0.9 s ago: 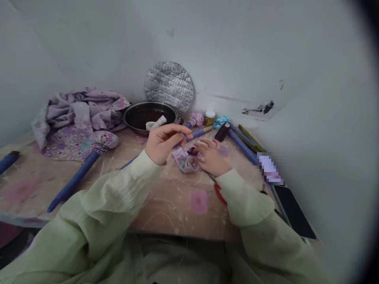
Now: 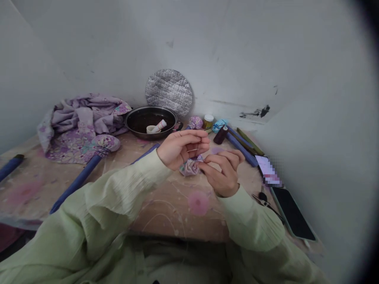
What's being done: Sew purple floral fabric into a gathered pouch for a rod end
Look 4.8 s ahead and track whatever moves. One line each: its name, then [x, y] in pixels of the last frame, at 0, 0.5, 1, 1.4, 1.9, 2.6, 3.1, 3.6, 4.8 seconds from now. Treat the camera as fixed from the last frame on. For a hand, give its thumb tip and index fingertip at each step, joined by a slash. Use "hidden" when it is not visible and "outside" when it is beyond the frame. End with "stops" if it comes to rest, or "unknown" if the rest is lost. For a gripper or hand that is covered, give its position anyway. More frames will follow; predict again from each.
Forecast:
sewing needle with dark thread: [195, 152] [196, 155] [197, 155] [201, 154] [202, 148] [205, 151] [205, 148] [206, 149] [196, 149]
left hand: [199, 140]/[205, 136] [200, 141]/[208, 136] [196, 140]/[201, 134] [197, 144]/[201, 138] [207, 151]/[207, 159] [208, 158]/[204, 160] [208, 153]/[203, 158] [207, 157]/[203, 160] [196, 147]/[200, 147]
right hand: [200, 163]/[194, 165] [202, 159]/[194, 159] [203, 158]/[196, 159] [204, 152]/[202, 152] [204, 148]/[205, 147] [206, 147]/[209, 145] [210, 145]/[206, 144] [209, 147]/[208, 145] [189, 160]/[189, 163]

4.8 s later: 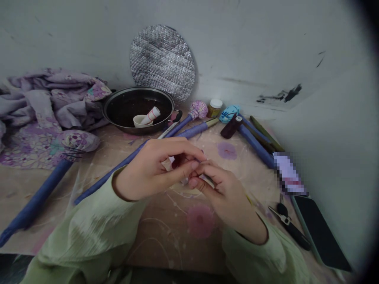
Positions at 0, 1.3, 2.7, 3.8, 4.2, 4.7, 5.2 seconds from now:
sewing needle with dark thread: [200, 165] [213, 156] [213, 164] [220, 173] [218, 171] [219, 168] [211, 167]
left hand: [199, 165]/[207, 164] [216, 170]/[213, 165] [208, 169]/[214, 170] [214, 167]/[216, 171] [223, 176]/[215, 182] [228, 180]/[216, 187] [212, 165]/[209, 172]
right hand: [188, 180]/[188, 184] [217, 155]/[215, 159] [216, 167]/[216, 168] [231, 167]/[232, 168] [223, 170]/[224, 168] [226, 168]/[227, 166] [224, 166]/[219, 166]

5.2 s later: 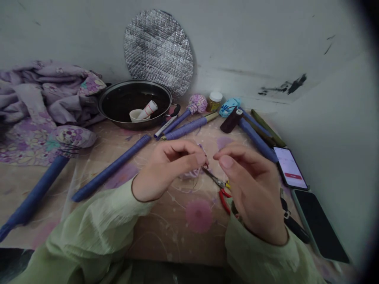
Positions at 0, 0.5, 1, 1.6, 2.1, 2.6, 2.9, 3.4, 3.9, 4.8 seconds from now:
left hand: [208, 159]/[205, 166] [206, 154]/[204, 162] [208, 155]/[206, 163] [207, 154]/[204, 161] [206, 155]/[205, 161] [209, 159]/[211, 166] [209, 157]/[208, 163] [206, 155]/[204, 162] [201, 153]/[204, 160] [198, 147]/[195, 154]
right hand: [221, 159]/[216, 159] [210, 168]/[209, 162] [212, 165]/[209, 163] [212, 168]/[209, 170] [220, 160]/[209, 163] [207, 161]/[208, 173] [207, 163]/[211, 176] [212, 158]/[209, 174] [206, 167]/[213, 179] [202, 170]/[204, 175]

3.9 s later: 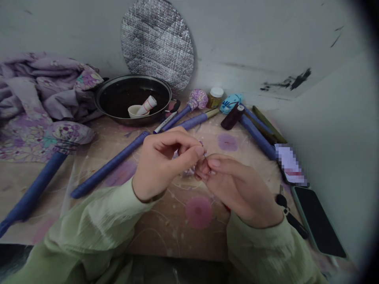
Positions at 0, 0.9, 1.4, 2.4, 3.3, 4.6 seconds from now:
sewing needle with dark thread: [205, 156] [201, 159] [202, 151] [214, 156] [206, 156] [201, 159]
left hand: [202, 149]/[205, 156] [198, 143]/[196, 150] [198, 142]/[192, 151] [219, 163]/[220, 162] [197, 150]/[190, 157] [199, 159]/[202, 158]
right hand: [207, 163]/[214, 176] [203, 167]/[205, 172] [212, 150]/[209, 147] [218, 156]/[216, 154] [210, 156]/[214, 151] [199, 162]/[194, 164]

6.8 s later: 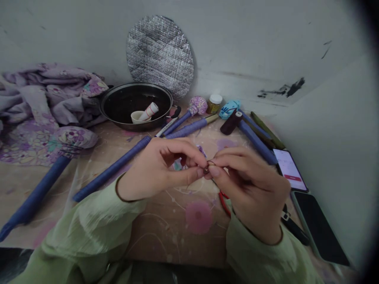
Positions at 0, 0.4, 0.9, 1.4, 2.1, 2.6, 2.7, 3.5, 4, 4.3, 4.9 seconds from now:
sewing needle with dark thread: [208, 164] [208, 164] [212, 167] [213, 169] [212, 164] [213, 162] [213, 162] [217, 162] [220, 160] [221, 161] [223, 160]
left hand: [210, 173]/[209, 173] [215, 173]/[208, 172] [206, 178]/[202, 181] [213, 167]/[212, 171] [219, 176]/[213, 181] [223, 177]/[215, 186] [222, 178]/[215, 186] [216, 177]/[213, 187] [216, 178]/[214, 190] [215, 177]/[211, 186] [214, 180]/[213, 188]
right hand: [211, 169]/[208, 168] [212, 170]/[208, 168] [220, 166]/[222, 164] [221, 167]/[226, 163] [216, 166]/[220, 163] [219, 159]/[223, 160] [220, 159]/[222, 162] [227, 154]/[232, 154] [231, 153]/[236, 155] [234, 154]/[238, 158] [237, 150]/[239, 152]

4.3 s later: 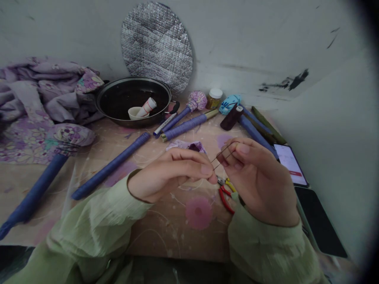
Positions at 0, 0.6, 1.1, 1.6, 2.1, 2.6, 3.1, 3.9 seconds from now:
sewing needle with dark thread: [221, 156] [223, 155] [223, 156] [225, 155] [227, 155] [227, 156] [222, 156] [230, 168]
left hand: [215, 173]/[210, 183] [214, 177]/[212, 185] [208, 161]/[214, 181] [212, 175]/[213, 182] [208, 166]/[206, 173] [219, 176]/[217, 177] [213, 177]/[209, 181] [214, 233]/[223, 245]
right hand: [234, 149]/[239, 153] [238, 144]/[240, 147] [242, 144]/[245, 147] [244, 144]/[246, 148] [247, 143]/[248, 147] [241, 144]/[243, 148] [238, 139]/[247, 153] [229, 129]/[238, 129]

